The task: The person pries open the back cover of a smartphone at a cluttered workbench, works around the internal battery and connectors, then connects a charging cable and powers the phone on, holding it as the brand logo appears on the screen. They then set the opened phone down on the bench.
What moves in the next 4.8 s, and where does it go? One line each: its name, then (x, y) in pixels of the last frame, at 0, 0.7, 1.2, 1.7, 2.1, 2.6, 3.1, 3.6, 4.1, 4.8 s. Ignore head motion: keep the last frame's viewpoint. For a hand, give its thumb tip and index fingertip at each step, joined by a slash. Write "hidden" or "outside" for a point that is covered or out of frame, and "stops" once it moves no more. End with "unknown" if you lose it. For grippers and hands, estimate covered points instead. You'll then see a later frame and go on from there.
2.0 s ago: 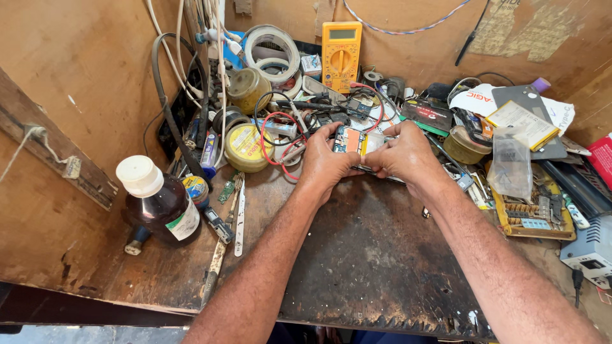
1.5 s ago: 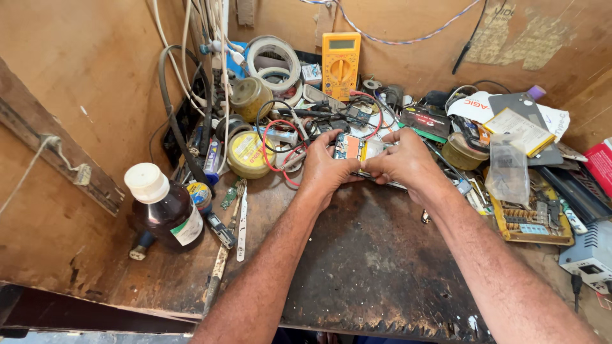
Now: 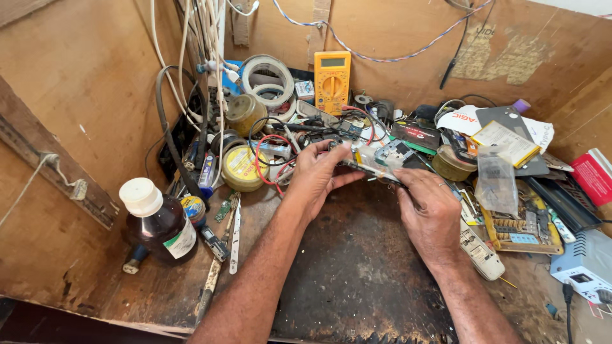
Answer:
right hand: (398, 188)/(399, 172) (379, 182)/(384, 168) (381, 173)/(385, 167) (384, 175)/(386, 167) (382, 171)/(387, 166) (382, 173)/(390, 163) (389, 165)/(391, 162) (388, 165)/(392, 164) stops

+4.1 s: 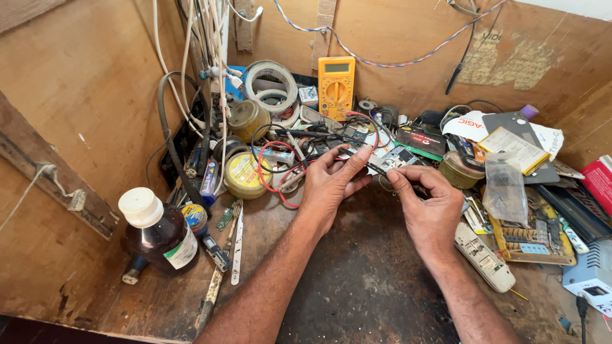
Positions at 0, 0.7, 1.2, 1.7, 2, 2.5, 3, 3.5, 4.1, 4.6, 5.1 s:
left hand: (362, 153)/(359, 146) (359, 153)/(358, 150) (361, 153)/(360, 152) (361, 152)/(362, 153) (361, 152)/(362, 156) (361, 148)/(363, 152) (358, 143)/(361, 150) stops
right hand: (392, 174)/(396, 172) (392, 176)/(392, 171) (394, 176)/(395, 170) (393, 175)/(394, 169) (392, 174)/(393, 169) (393, 168)/(394, 163) (389, 162)/(388, 160) (389, 161)/(388, 159) (389, 161)/(387, 158) (396, 157)/(394, 154) (412, 186)/(420, 164)

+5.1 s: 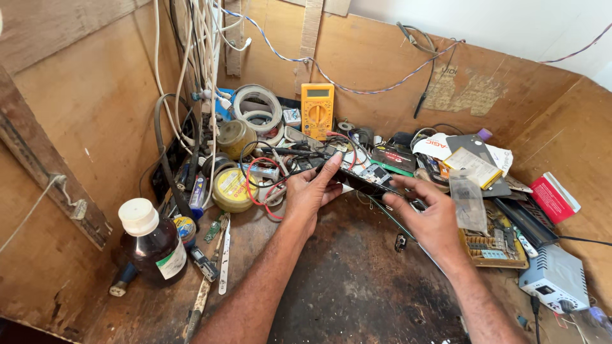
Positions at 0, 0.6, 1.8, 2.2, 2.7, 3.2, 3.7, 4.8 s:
left hand: (335, 159)/(339, 168) (318, 154)/(319, 163) (357, 165)/(352, 159) (360, 166)/(347, 144) (357, 165)/(340, 145) stops
right hand: (387, 200)/(393, 179) (391, 197)/(394, 187) (381, 200)/(385, 190) (379, 201)/(384, 190) (400, 178)/(394, 176) (377, 171)/(374, 172) stops

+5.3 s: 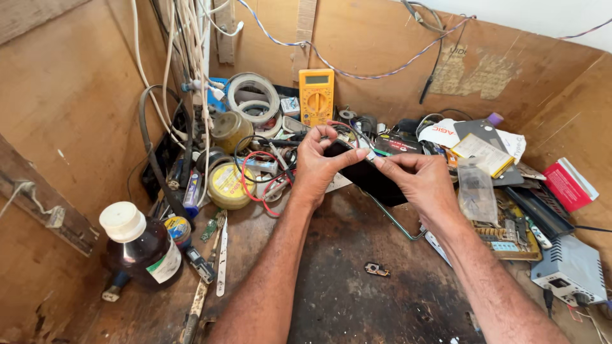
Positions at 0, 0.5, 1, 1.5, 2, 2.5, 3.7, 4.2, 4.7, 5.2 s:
right hand: (379, 163)/(377, 164) (383, 161)/(377, 163) (378, 163)/(376, 164) (379, 161)/(376, 163) (377, 162)/(376, 165) (378, 161)/(375, 163) (377, 162)/(374, 164) (376, 161)/(374, 164) (391, 156)/(389, 153) (393, 157)/(389, 155)

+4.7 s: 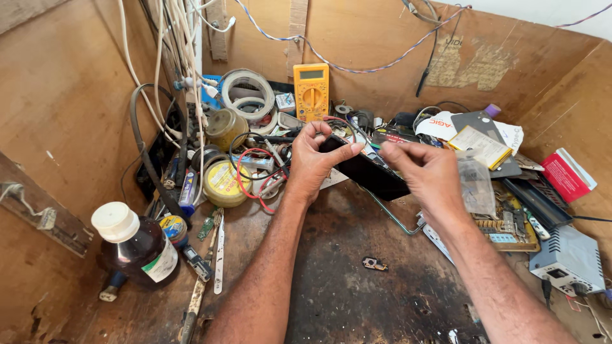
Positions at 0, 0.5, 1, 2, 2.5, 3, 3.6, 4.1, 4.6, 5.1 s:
right hand: (388, 150)/(386, 148) (390, 152)/(387, 149) (373, 153)/(372, 155) (371, 154)/(370, 157) (370, 155)/(371, 159) (370, 160)/(368, 162) (369, 158)/(366, 163) (381, 153)/(382, 151) (373, 164)/(370, 159) (374, 158)/(374, 151)

